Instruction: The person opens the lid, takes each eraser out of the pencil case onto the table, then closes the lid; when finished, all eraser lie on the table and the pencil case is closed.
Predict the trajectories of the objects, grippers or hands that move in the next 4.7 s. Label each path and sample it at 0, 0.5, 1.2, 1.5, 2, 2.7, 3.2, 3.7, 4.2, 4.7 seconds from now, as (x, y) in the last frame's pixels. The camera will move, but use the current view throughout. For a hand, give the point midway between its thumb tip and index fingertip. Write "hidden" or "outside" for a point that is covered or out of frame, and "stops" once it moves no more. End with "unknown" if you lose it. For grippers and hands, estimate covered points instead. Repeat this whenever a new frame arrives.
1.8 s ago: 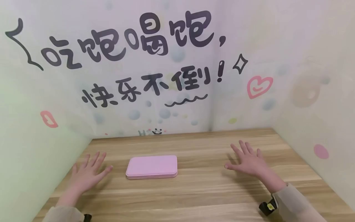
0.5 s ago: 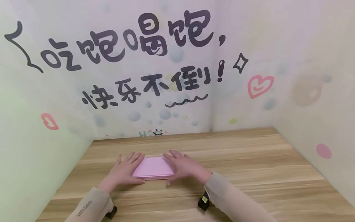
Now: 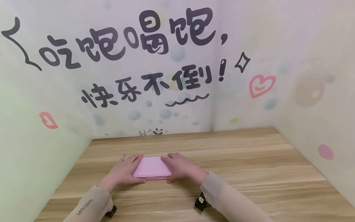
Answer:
pink pencil case: (153, 168) (153, 168) (154, 168) (154, 168) (154, 164) (155, 161) stops
left hand: (144, 167) (143, 168) (142, 166) (133, 164) (133, 159) (137, 156) (136, 163) stops
right hand: (164, 169) (163, 169) (164, 166) (165, 160) (171, 143) (172, 152) (174, 162) (174, 162) (173, 162) (172, 154)

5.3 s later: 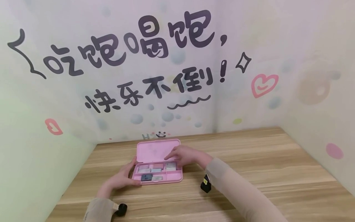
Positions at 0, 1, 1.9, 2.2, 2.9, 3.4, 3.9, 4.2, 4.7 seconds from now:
lavender-gray eraser: (171, 165) (171, 165) (171, 164) (171, 162) (179, 158) (189, 152) (193, 150) (195, 151) (196, 153)
right hand: (171, 163) (170, 166) (170, 166) (170, 164) (178, 158) (188, 154) (191, 151) (193, 152) (194, 154)

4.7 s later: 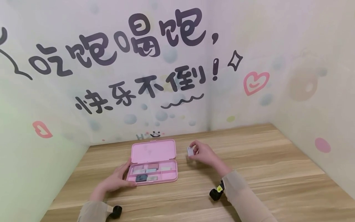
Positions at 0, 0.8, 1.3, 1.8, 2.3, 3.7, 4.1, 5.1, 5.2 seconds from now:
lavender-gray eraser: (190, 152) (191, 158) (191, 158) (191, 159) (191, 159) hidden hidden hidden hidden
right hand: (189, 153) (189, 159) (189, 160) (189, 160) (188, 159) (167, 164) (166, 166) stops

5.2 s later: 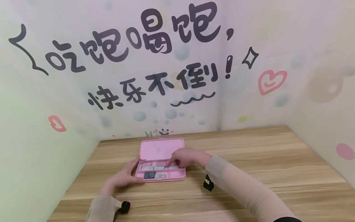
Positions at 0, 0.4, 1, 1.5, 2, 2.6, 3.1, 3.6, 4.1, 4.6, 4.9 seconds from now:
white eraser: (174, 167) (173, 165) (177, 157) (183, 157) (193, 154) (203, 151) (207, 152) (209, 155) (208, 157) stops
right hand: (173, 166) (173, 164) (177, 157) (183, 157) (193, 155) (203, 153) (207, 153) (209, 155) (208, 157) stops

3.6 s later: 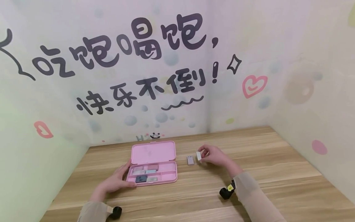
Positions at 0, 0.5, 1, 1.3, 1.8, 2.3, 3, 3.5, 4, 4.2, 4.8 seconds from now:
right hand: (199, 156) (198, 158) (198, 159) (198, 159) (198, 157) (183, 157) (157, 162) (154, 167) stops

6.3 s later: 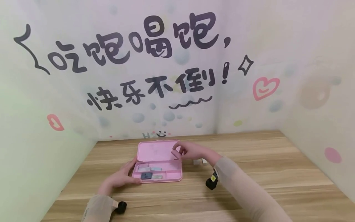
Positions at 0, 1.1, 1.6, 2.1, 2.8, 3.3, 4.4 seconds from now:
pink eraser: (176, 154) (195, 154) (207, 152) (212, 154) (213, 157) stops
right hand: (175, 154) (194, 155) (205, 153) (211, 154) (212, 157) stops

